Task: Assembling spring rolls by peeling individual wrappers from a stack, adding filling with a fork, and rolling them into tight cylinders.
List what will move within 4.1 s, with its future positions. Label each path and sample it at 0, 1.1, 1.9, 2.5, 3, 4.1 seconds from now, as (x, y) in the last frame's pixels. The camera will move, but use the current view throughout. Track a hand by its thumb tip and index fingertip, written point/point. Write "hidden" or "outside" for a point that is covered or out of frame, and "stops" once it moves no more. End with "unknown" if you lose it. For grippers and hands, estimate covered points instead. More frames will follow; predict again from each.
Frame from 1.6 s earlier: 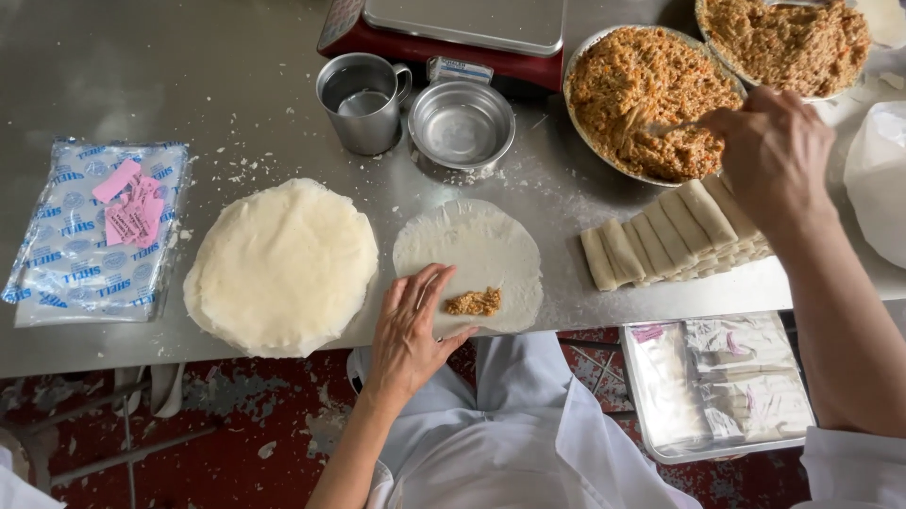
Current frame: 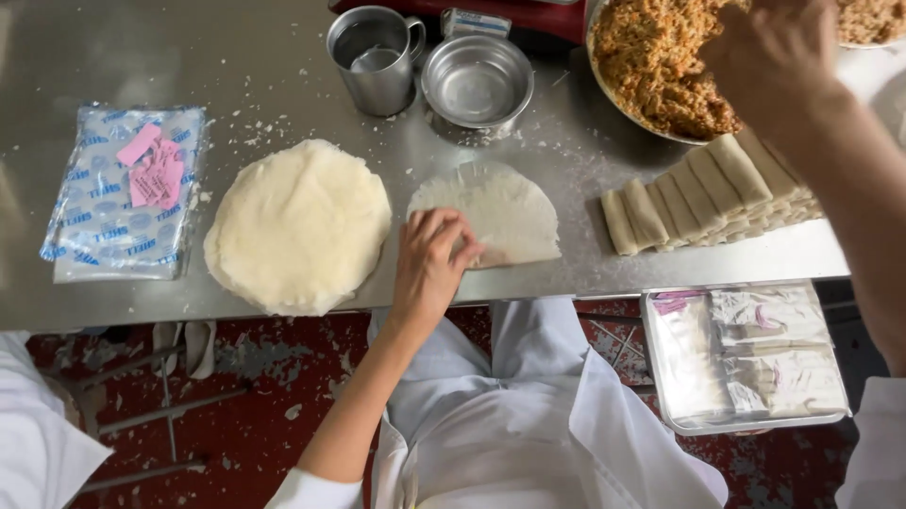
spring roll wrapper with filling: (486, 222) (475, 217) (488, 208) (462, 207) (464, 206) (469, 199)
left hand: (484, 249)/(467, 243) (431, 248)/(433, 241) (466, 254)/(490, 227) (462, 258)/(474, 228) (466, 255)/(479, 224) (472, 226)/(481, 204)
right hand: (715, 37)/(735, 23) (532, 223)/(514, 201) (520, 239)/(505, 219) (492, 240)/(480, 239) (485, 233)/(488, 228) (480, 139)/(464, 111)

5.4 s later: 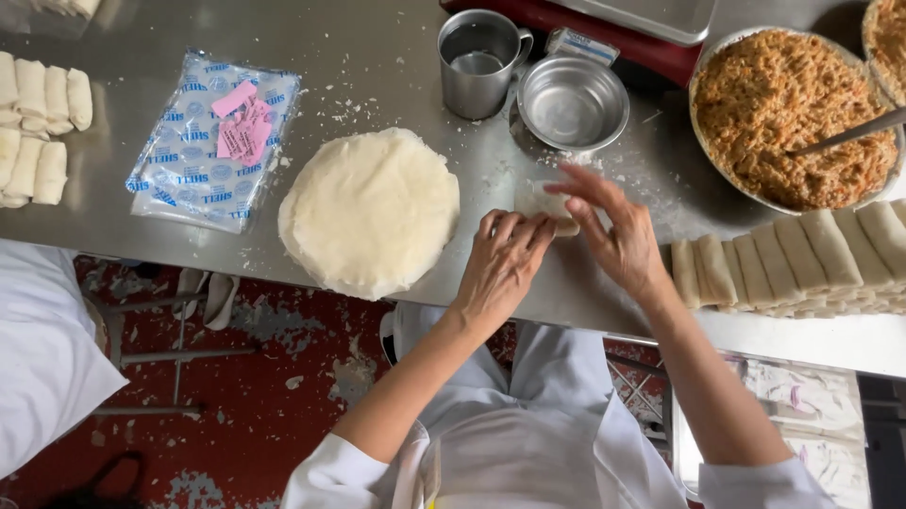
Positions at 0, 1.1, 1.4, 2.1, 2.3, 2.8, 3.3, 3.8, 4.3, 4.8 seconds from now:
spring roll wrapper with filling: (549, 215) (562, 199) (556, 193) (564, 300) (572, 292) (586, 297) (626, 312) (814, 256) (732, 244) hidden
left hand: (537, 246)/(558, 221) (544, 210)/(551, 196) (533, 207)/(546, 187) (541, 309)/(556, 264) (546, 290)/(548, 279) (575, 299)/(573, 278) (602, 290)/(625, 258) (606, 279)/(615, 236) (420, 298)/(430, 264) (335, 260)/(338, 256)
right hand: (564, 203)/(557, 164) (559, 196)/(565, 189) (559, 209)/(554, 191) (574, 296)/(568, 251) (569, 314)/(571, 280) (574, 318)/(575, 292) (608, 304)/(587, 291) (764, 262)/(782, 237) (737, 269)/(738, 239) (368, 308)/(349, 242)

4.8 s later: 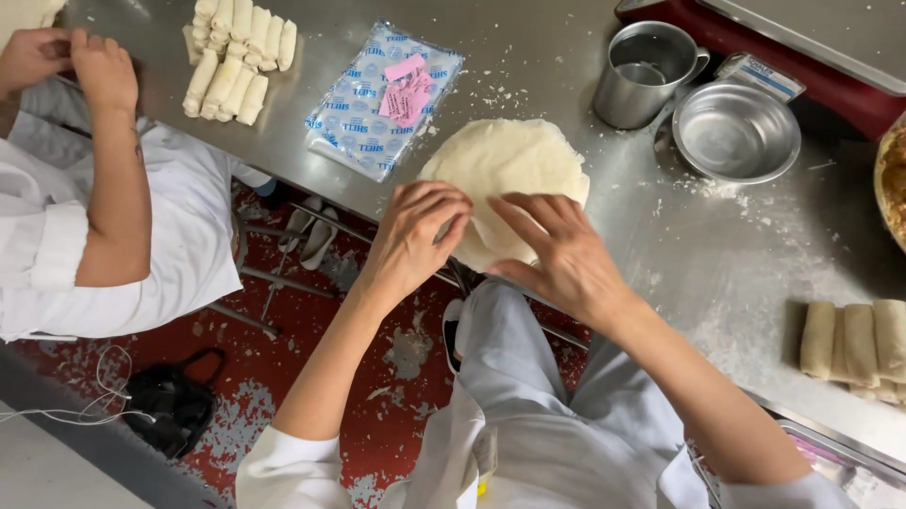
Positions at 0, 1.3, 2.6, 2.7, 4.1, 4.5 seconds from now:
spring roll wrapper with filling: (507, 187) (819, 213) (667, 284) stops
left hand: (465, 220)/(468, 218) (757, 236)/(827, 221) (652, 346)/(699, 317) (653, 347)/(701, 319) (668, 340)/(701, 276) (681, 342)/(710, 285)
right hand: (489, 268)/(492, 204) (876, 132)/(841, 125) (642, 263)/(658, 205) (634, 263)/(639, 206) outside outside

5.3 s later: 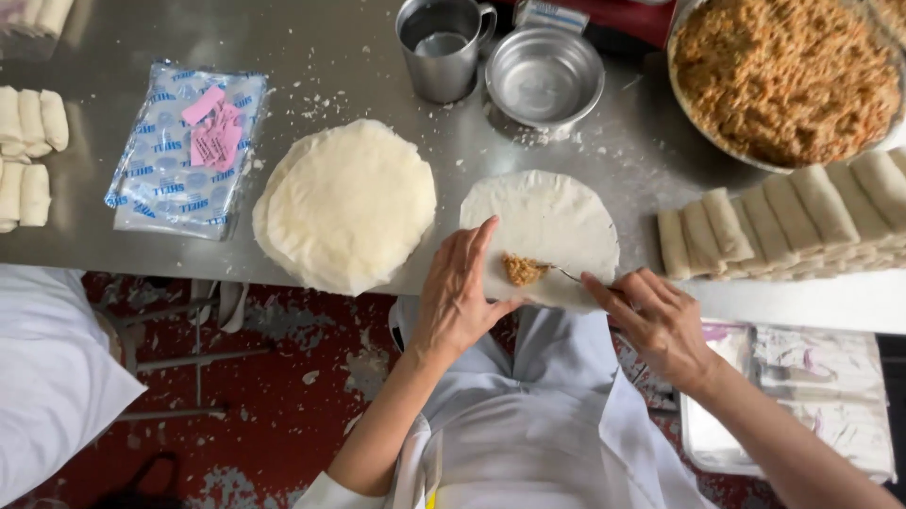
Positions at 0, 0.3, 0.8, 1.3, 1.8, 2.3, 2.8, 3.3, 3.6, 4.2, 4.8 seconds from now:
metal fork: (573, 277) (577, 279) (616, 257) (714, 183) (821, 103) stops
spring roll wrapper with filling: (539, 238) (539, 238) (539, 238) (538, 232) (537, 230) (536, 223) (550, 216) (554, 218) (537, 210) stops
left hand: (521, 300)/(493, 213) (542, 296)/(520, 228) (535, 293)/(518, 236) (534, 273)/(521, 265) (512, 274)/(531, 241) (481, 236)/(484, 223) (517, 242)/(519, 232) (524, 253)/(541, 234) (519, 260)/(538, 230) (525, 267)/(536, 234) (536, 265)/(538, 236)
right hand: (605, 305)/(585, 281) (653, 290)/(607, 276) (655, 262)/(640, 250) (768, 126)/(767, 111) (530, 284)/(522, 252) (588, 234)/(585, 208) (523, 237)/(509, 202) (597, 253)/(572, 236) (543, 243)/(535, 239) (497, 132)/(527, 115) (520, 235)/(506, 182)

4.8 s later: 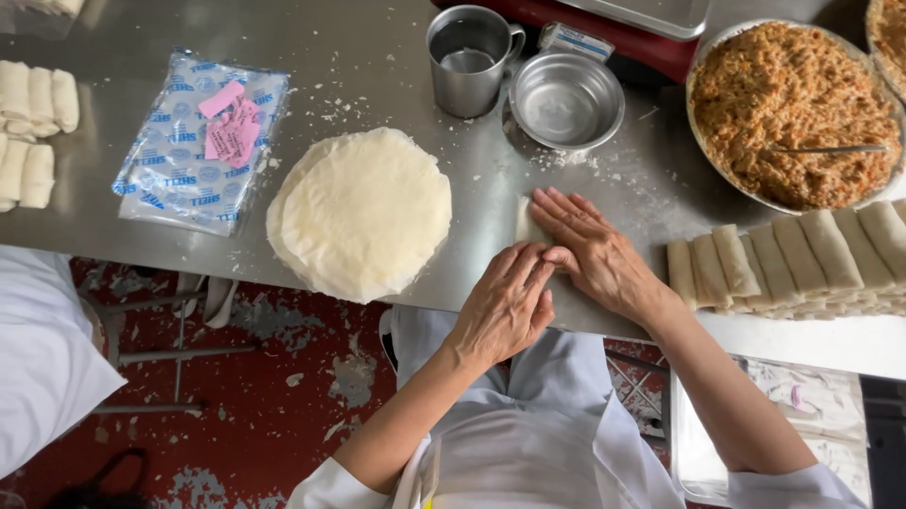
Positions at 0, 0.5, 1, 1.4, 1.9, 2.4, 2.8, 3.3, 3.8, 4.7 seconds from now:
spring roll wrapper with filling: (544, 235) (542, 235) (551, 231) (548, 220) (554, 218) (553, 212) (553, 212) (550, 223) (543, 324) (632, 330)
left hand: (551, 288)/(554, 259) (549, 285)/(553, 255) (533, 264)/(538, 256) (525, 268)/(541, 246) (542, 221)/(547, 212) (532, 219)/(543, 216) (535, 223)/(551, 205) (540, 236)/(539, 220) (535, 341)/(536, 308) (621, 328)/(625, 320)
right hand: (539, 258)/(527, 204) (528, 245)/(518, 199) (564, 260)/(567, 247) (581, 267)/(551, 238) (573, 216)/(569, 200) (565, 220)/(563, 217) (563, 224)/(563, 202) (561, 234)/(560, 210) (579, 354)/(571, 294) (641, 347)/(640, 324)

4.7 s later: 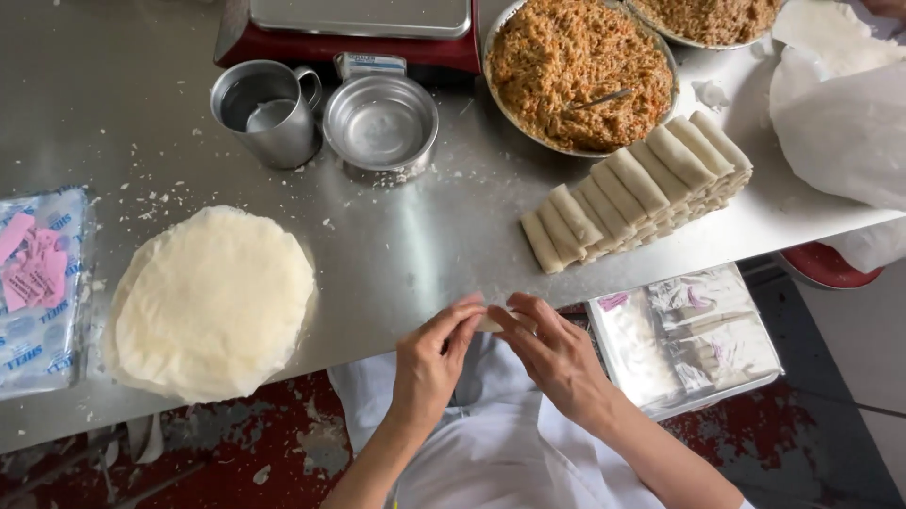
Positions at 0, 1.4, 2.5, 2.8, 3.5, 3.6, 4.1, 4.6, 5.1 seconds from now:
thin round spring roll wrapper: hidden (173, 339) (406, 276) (416, 273) (404, 301) (390, 289) (405, 282) stops
left hand: (479, 321)/(481, 313) (101, 433)/(58, 410) (390, 350)/(407, 333) (423, 283)/(427, 266) (344, 249)/(363, 233) (378, 251)/(385, 245) (410, 362)/(427, 334) (428, 303)/(413, 255) (426, 302)/(413, 254)
right hand: (506, 330)/(494, 311) (182, 375)/(177, 368) (480, 302)/(436, 303) (436, 214)/(427, 189) (385, 291)/(362, 249) (406, 209)/(408, 190) (430, 153)/(417, 164) (406, 197)/(409, 202) (403, 204)/(409, 209)

